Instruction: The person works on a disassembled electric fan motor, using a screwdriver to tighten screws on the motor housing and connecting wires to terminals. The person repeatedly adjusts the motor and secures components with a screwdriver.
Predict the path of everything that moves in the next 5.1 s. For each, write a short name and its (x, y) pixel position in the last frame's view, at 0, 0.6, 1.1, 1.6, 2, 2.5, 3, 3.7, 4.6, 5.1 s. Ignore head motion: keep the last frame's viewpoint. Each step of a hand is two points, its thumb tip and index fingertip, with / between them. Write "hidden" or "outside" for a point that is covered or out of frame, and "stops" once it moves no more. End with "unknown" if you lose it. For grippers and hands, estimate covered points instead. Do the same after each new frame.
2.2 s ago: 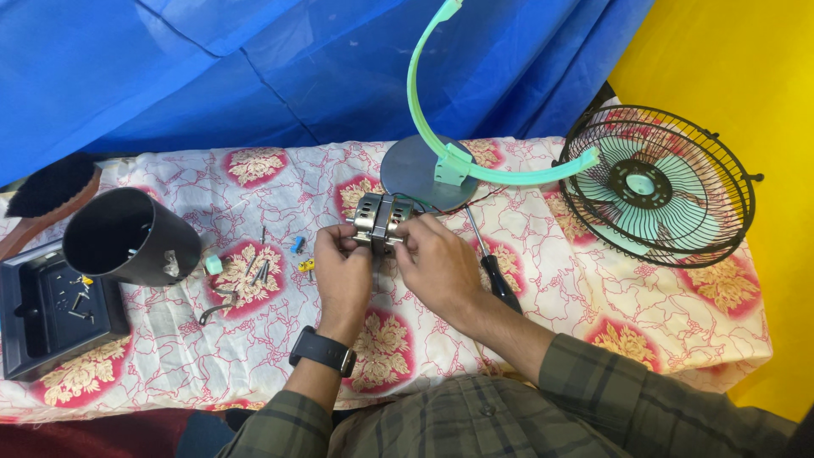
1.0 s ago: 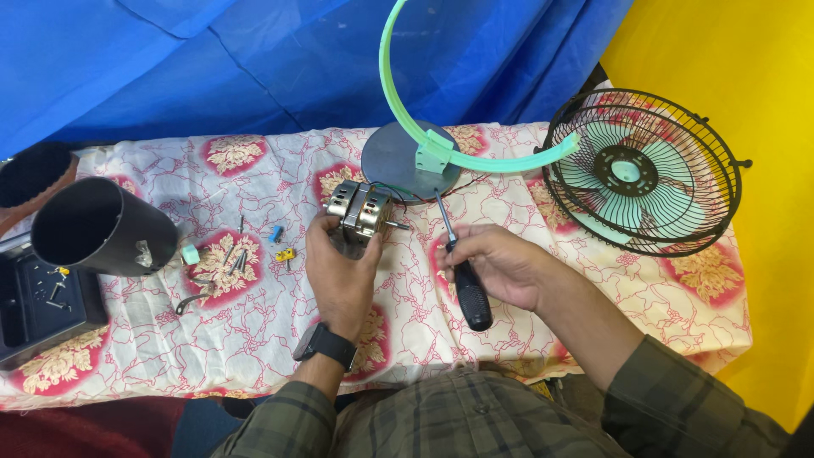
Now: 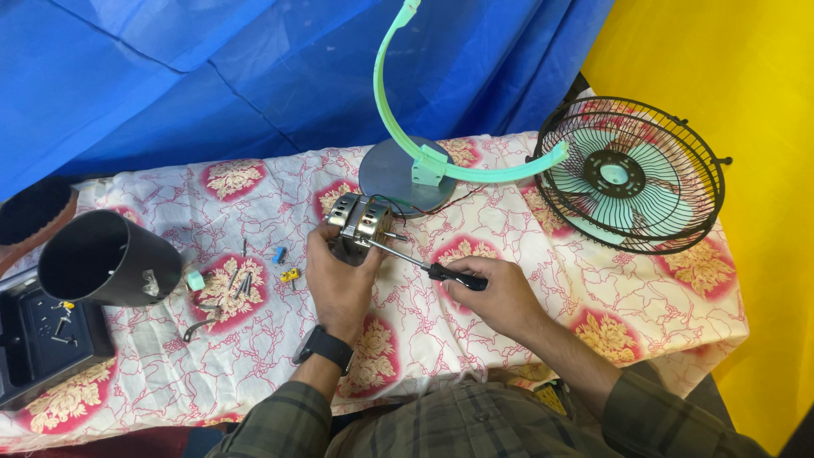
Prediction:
black-handled screwdriver: (436, 271) (435, 269) (438, 270) (439, 267) (438, 266) (436, 264) (437, 258) (439, 246) stops
right hand: (448, 288)/(445, 273) (452, 293)/(464, 267) (455, 291)/(470, 279) (461, 290)/(476, 274) (458, 288)/(477, 267) (467, 271)/(469, 276) (472, 263)/(475, 259) (492, 234)/(487, 243) (489, 246)/(492, 234) (482, 249)/(485, 238)

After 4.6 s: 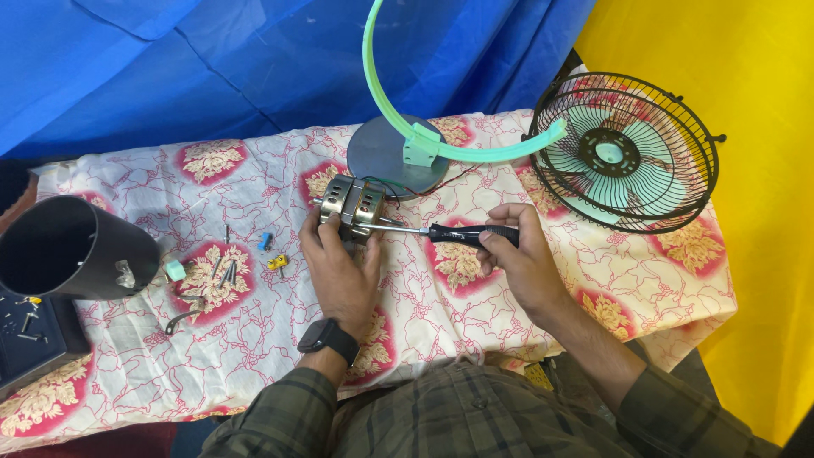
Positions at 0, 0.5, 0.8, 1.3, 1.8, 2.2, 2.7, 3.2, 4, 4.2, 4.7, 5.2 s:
right hand: (492, 231)/(494, 219) (484, 234)/(487, 223) (474, 236)/(481, 219) (489, 231)/(491, 225) (502, 214)/(490, 226) (494, 218)/(489, 222) (486, 234)/(493, 220) (491, 211)/(490, 210) (486, 228)/(496, 217) stops

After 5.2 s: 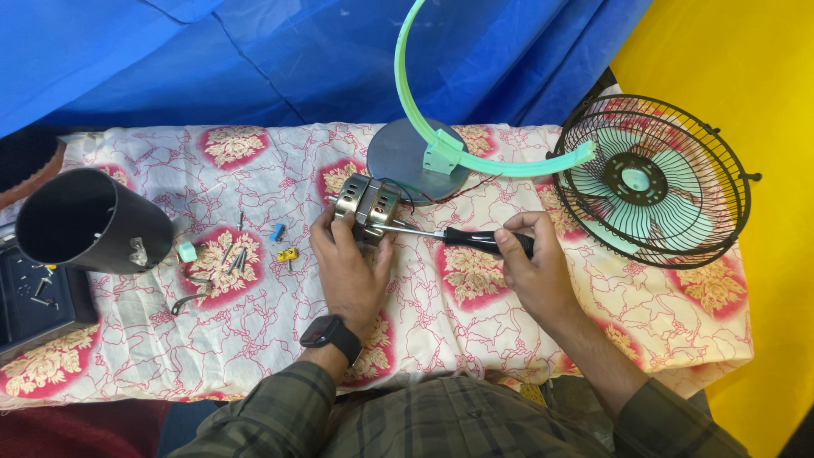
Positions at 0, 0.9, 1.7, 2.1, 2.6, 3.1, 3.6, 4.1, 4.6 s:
right hand: (502, 235)/(507, 232) (514, 228)/(502, 233) (504, 237)/(502, 236) (503, 236)/(503, 234) (500, 233)/(505, 227) (499, 241)/(506, 231) (502, 232)/(505, 232) (507, 227)/(504, 235) (483, 266)/(491, 259)

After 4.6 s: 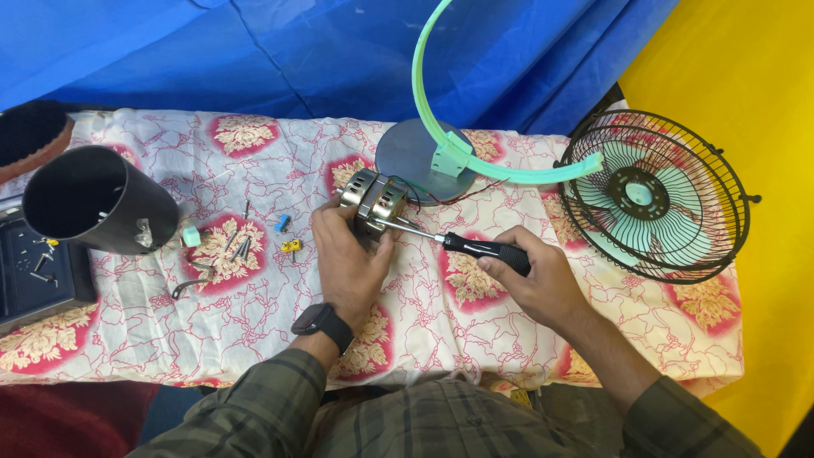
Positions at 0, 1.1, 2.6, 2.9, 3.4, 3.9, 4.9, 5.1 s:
black-handled screwdriver: (453, 242) (483, 255) (446, 259) (441, 258) (426, 257) (411, 256) (523, 256) (527, 258)
left hand: (388, 236)/(352, 210) (392, 237)/(352, 212) (393, 234)/(354, 208) (389, 236)/(352, 208) (388, 235)/(352, 205) (381, 238)/(349, 208) (376, 212)/(328, 188) (393, 196)/(338, 177)
right hand: (485, 265)/(493, 259) (462, 271)/(472, 258) (446, 270)/(454, 278) (449, 268)/(453, 288) (436, 276)/(449, 287) (434, 280)/(450, 277) (504, 267)/(521, 283) (499, 264)/(524, 275)

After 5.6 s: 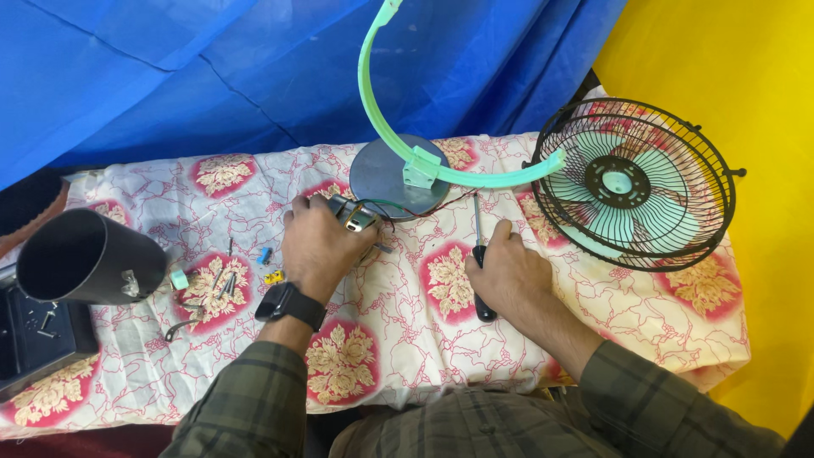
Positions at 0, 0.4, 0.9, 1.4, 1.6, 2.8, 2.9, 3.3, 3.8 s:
silver fan motor with wires: (350, 220) (346, 218) (355, 237) (357, 247) (350, 251) (380, 243) (386, 244) (382, 251) (380, 248)
black-handled screwdriver: (481, 257) (462, 249) stops
left hand: (373, 228)/(322, 210) (369, 229)/(314, 209) (386, 252)/(327, 235) (334, 263)/(316, 256) (268, 267)/(262, 265) (371, 225)/(372, 231) (379, 215)/(373, 234) (390, 229)/(384, 237) (386, 230)/(380, 241)
right hand: (467, 260)/(503, 241) (404, 267)/(420, 230) (380, 277)/(394, 221) (383, 249)/(396, 236) (365, 245)/(379, 244) (399, 231)/(399, 245) (397, 236)/(396, 243) (404, 242)/(402, 246) (403, 247)/(401, 249)

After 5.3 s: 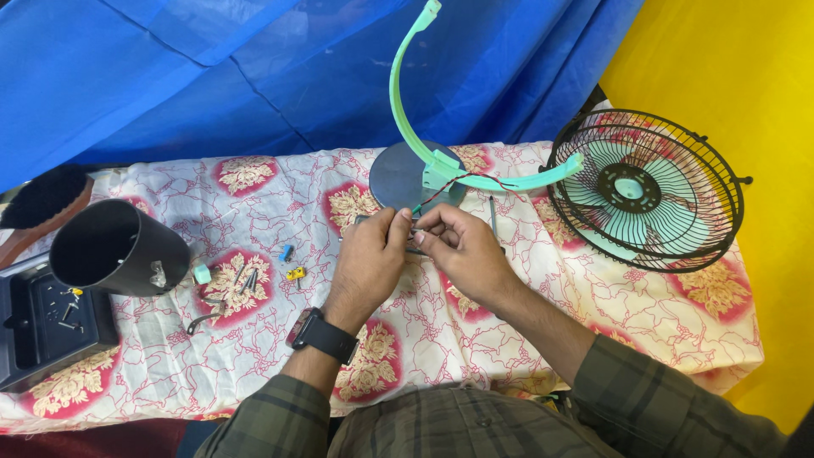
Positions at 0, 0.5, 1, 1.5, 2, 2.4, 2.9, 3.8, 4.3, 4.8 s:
silver fan motor with wires: (401, 238) (403, 238) (402, 237) (383, 232) (384, 232) (381, 231) (383, 244) (384, 239) stops
left hand: (406, 210)/(397, 236) (407, 208)/(402, 248) (406, 212)/(401, 231) (409, 214)/(405, 241) (409, 224)/(409, 230) (397, 215)/(396, 243) (363, 222)/(361, 237) (368, 248)/(364, 246) (376, 251)/(370, 246) (380, 252)/(372, 248)
right hand: (421, 238)/(418, 235) (423, 233)/(422, 233) (424, 228)/(421, 225) (428, 226)/(428, 249) (424, 236)/(422, 241) (419, 242)/(421, 243) (425, 252)/(424, 254) (410, 260)/(410, 252) (404, 252)/(410, 244) (402, 250)/(409, 252)

